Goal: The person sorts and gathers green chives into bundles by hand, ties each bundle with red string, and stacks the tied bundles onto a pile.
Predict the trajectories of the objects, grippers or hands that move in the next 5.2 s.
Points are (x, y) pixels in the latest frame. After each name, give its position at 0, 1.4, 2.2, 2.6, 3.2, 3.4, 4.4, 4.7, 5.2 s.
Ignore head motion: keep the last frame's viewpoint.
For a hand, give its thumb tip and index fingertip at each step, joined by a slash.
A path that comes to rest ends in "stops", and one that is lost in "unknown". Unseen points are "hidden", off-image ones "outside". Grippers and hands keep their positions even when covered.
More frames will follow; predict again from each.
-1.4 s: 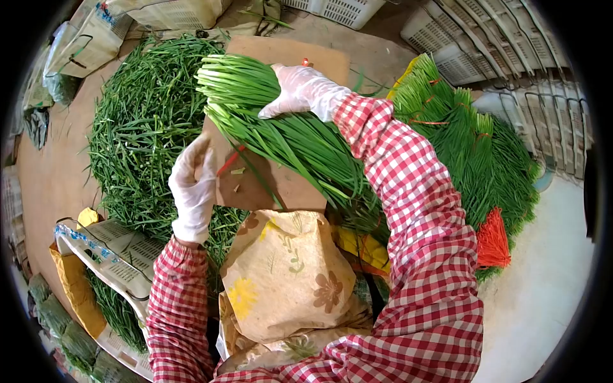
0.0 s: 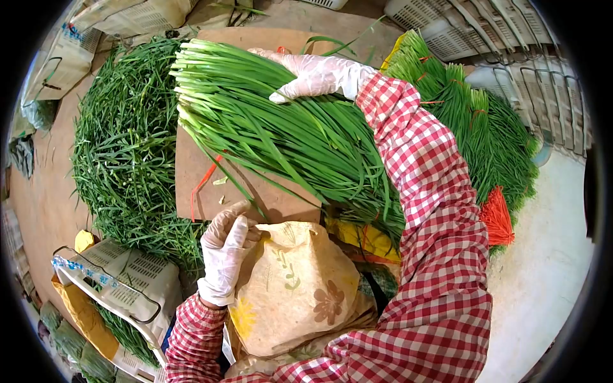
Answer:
large bunch of trimmed green chives: (283, 124) (278, 118) (275, 124) (270, 119) (270, 125) (263, 132) (287, 125) stops
left hand: (242, 219)/(248, 210) (248, 105)/(259, 113) (96, 141)/(92, 140) (195, 177)/(206, 142) (218, 181)/(232, 154) (120, 159)/(123, 142) (137, 232)/(128, 224) (219, 217)/(218, 207) (332, 154)/(348, 143)
right hand: (271, 103)/(254, 53) (268, 104)/(254, 55) (264, 103)/(255, 57) (260, 99)/(257, 58) (259, 103)/(261, 52) (255, 108)/(262, 55) (265, 67)/(270, 65) (257, 79)/(265, 72) (256, 78)/(265, 74)

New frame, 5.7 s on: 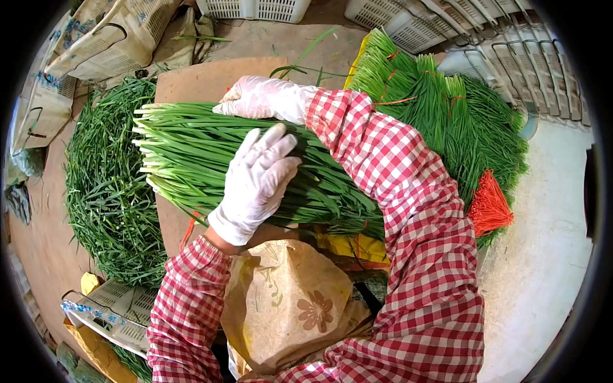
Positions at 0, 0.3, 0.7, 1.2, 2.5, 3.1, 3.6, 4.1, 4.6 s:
large bunch of trimmed green chives: (263, 165) (243, 163) (250, 161) (254, 160) (128, 206) (151, 213) (157, 216) (159, 212) (128, 236)
left hand: (291, 173)/(300, 165) (273, 186)/(282, 174) (277, 235)/(274, 220) (266, 165)/(283, 145) (221, 265)/(218, 252) (220, 278)/(216, 265) (214, 306)/(212, 313) (217, 205)/(255, 207) (231, 197)/(283, 199)
right hand: (213, 115)/(224, 108) (220, 122)/(226, 106) (228, 136)/(228, 108) (228, 137)/(228, 110) (216, 158)/(223, 111) (217, 139)/(226, 110) stops

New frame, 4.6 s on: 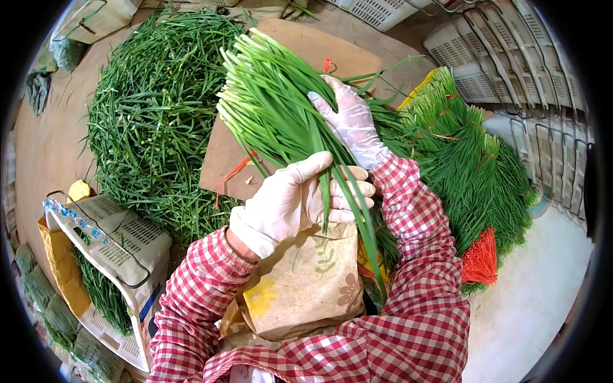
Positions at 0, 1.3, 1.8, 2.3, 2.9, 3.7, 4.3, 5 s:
large bunch of trimmed green chives: (302, 124) (290, 130) (318, 119) (297, 135) (246, 201) (264, 285) stops
handful of green chives: hidden hidden hidden hidden hidden (111, 324) (99, 320) (89, 311)
left hand: (326, 149)/(362, 171) (118, 206)/(96, 188) (313, 78)/(305, 46) (304, 103)/(291, 108) (276, 251)/(264, 237) (139, 361)/(135, 355) (117, 359)/(116, 348) (97, 313)/(76, 318)
right hand: (310, 96)/(323, 78) (294, 159)/(302, 103) (308, 146)/(304, 120) (287, 172)/(320, 91) (292, 154)/(301, 96) (116, 318)/(100, 311) (103, 314)/(95, 307) (91, 344)/(68, 309)

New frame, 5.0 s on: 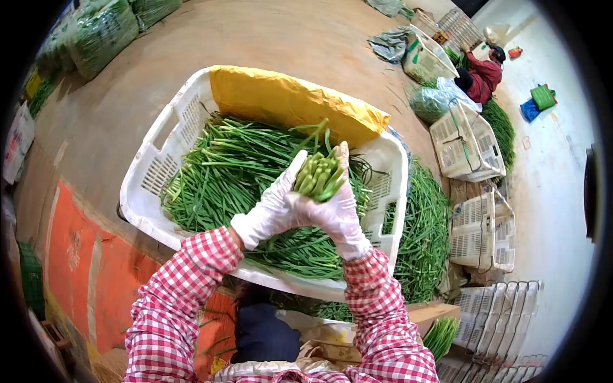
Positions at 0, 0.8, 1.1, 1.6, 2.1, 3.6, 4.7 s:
handful of green chives: (316, 191) (467, 242) outside outside outside outside outside
left hand: (318, 214)/(320, 159) (187, 189)/(193, 184) unknown
right hand: (295, 193)/(335, 147) (536, 222)/(549, 217) outside outside/(402, 379) (430, 343)/(394, 335) outside (348, 379)/(347, 375)

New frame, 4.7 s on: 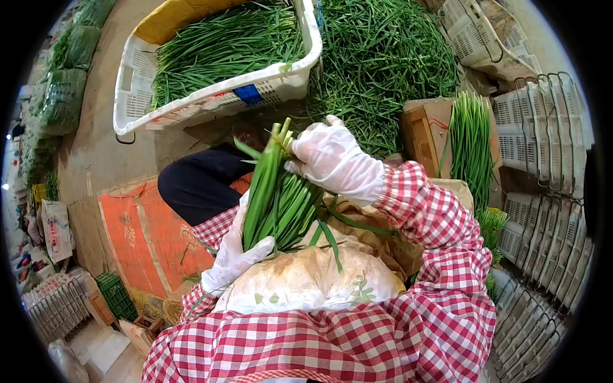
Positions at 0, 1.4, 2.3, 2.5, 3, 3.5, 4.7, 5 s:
handful of green chives: (280, 196) (249, 198) (252, 199) (248, 198) (270, 198) (263, 191) (281, 180) (274, 183)
left hand: (268, 240)/(251, 196) (240, 240)/(235, 212) (239, 242)/(236, 214) (235, 242)/(233, 212) (245, 240)/(252, 214) (253, 248)/(250, 201) (231, 206)/(217, 159) (243, 230)/(266, 197)
right hand: (299, 152)/(295, 145) (377, 110)/(389, 79) (367, 102)/(353, 93) (317, 178)/(339, 137) (352, 157)/(341, 157) (303, 181)/(302, 154) (278, 140)/(254, 143) (290, 142)/(273, 148)

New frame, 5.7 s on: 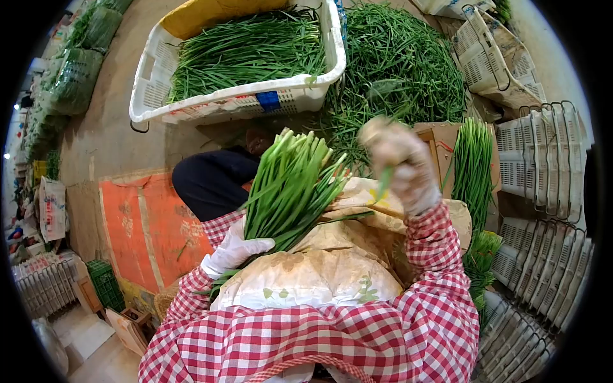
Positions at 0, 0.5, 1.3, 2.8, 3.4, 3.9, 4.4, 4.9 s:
handful of green chives: (285, 196) (291, 202) (296, 202) (304, 211) (304, 201) (276, 199) (280, 199) (289, 197)
left hand: (272, 247)/(275, 217) (281, 249)/(279, 212) (279, 244)/(282, 216) (284, 248)/(286, 218) (280, 238)/(286, 217) (246, 219)/(262, 214) (247, 219)/(265, 216) (256, 225)/(274, 222)
right hand: (385, 137)/(367, 140) (322, 191)/(314, 180) (382, 119)/(395, 101) (312, 169)/(314, 164) (331, 104)/(333, 117) (331, 175)/(339, 163) (365, 188)/(362, 167) (378, 109)/(378, 106)

